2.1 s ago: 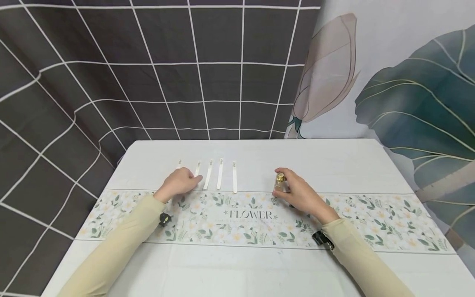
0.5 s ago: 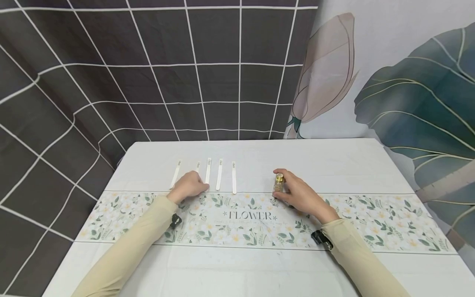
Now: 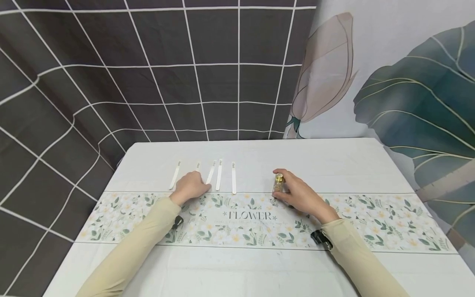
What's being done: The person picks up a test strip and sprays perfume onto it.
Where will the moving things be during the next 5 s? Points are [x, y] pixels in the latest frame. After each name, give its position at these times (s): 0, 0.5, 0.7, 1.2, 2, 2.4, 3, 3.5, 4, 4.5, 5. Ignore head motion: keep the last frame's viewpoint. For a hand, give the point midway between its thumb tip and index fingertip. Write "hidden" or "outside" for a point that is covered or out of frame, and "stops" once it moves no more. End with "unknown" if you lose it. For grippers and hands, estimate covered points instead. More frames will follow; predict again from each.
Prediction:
glass perfume bottle with gold sprayer: [278, 184] [282, 172] [292, 157] [293, 141] [276, 150] stops
white paper test strip: [211, 174] [205, 162] [205, 150] [212, 145] [228, 157] stops
left hand: [209, 191] [204, 177] [203, 171] [207, 178] [219, 194] stops
right hand: [277, 182] [283, 168] [293, 150] [290, 131] [271, 140] stops

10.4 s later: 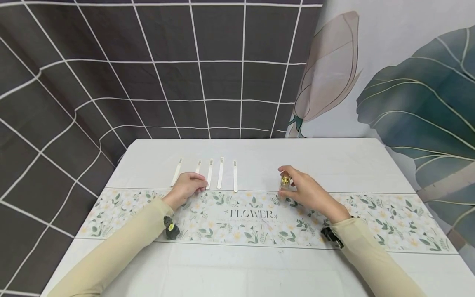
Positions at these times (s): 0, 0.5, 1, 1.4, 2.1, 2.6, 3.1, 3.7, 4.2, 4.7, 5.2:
glass perfume bottle with gold sprayer: [284, 186] [284, 188] [284, 189] [284, 189] [285, 188] [289, 167] [295, 142] [285, 149] stops
white paper test strip: [220, 173] [220, 173] [220, 173] [220, 173] [224, 174] [222, 148] [235, 149] [241, 145] [245, 148] [244, 152] [245, 152]
left hand: [208, 183] [212, 179] [220, 189] [222, 190] [222, 189] [217, 174] [218, 177] [223, 180] [225, 183] stops
right hand: [282, 181] [281, 184] [282, 184] [282, 184] [285, 186] [289, 160] [294, 128] [279, 136] stops

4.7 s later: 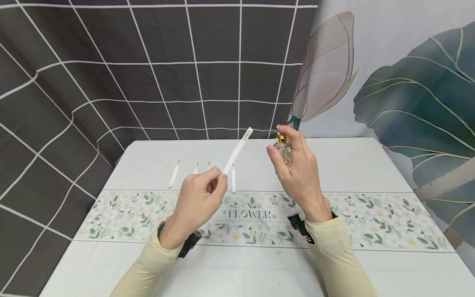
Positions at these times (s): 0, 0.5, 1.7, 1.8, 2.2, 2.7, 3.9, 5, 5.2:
white paper test strip: [237, 151] [238, 151] [238, 152] [238, 152] [239, 153] [238, 152] hidden [227, 139] [218, 132]

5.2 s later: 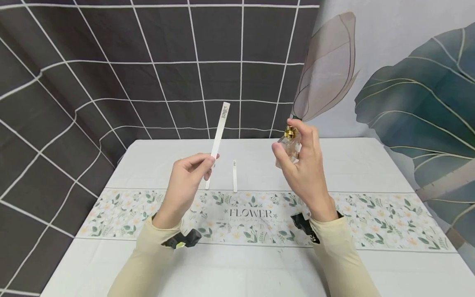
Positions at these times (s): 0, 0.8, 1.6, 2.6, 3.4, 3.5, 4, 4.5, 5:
glass perfume bottle with gold sprayer: [288, 145] [284, 167] [280, 180] [279, 183] [278, 184] [278, 185] [278, 185] [280, 186] [281, 172]
white paper test strip: [220, 130] [218, 150] [222, 172] [223, 177] stops
white paper test strip: [235, 177] [235, 177] [235, 177] [235, 177] [235, 177] [235, 177] [237, 177] [241, 177] [232, 150]
left hand: [218, 160] [214, 172] [221, 187] [220, 186] [238, 190] [238, 190] [236, 191] [235, 191] [226, 173]
right hand: [285, 132] [283, 162] [278, 177] [277, 181] [276, 183] [275, 183] [276, 184] [279, 184] [281, 166]

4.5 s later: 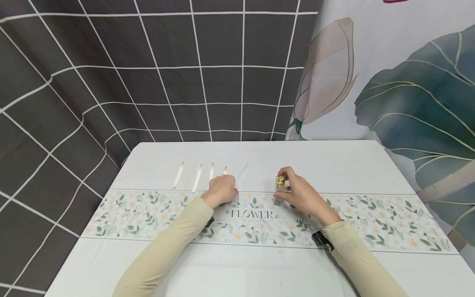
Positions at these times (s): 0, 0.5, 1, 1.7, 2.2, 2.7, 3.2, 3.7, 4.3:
glass perfume bottle with gold sprayer: [281, 187] [281, 173] [299, 142] [293, 146] [292, 148] stops
white paper test strip: [241, 176] [232, 148] [234, 142] [239, 147] [240, 149] [241, 149] [242, 151] [243, 152] [245, 152]
left hand: [236, 192] [227, 174] [222, 172] [225, 179] [226, 181] [226, 183] [226, 184] stops
right hand: [280, 185] [282, 167] [296, 131] [289, 135] stops

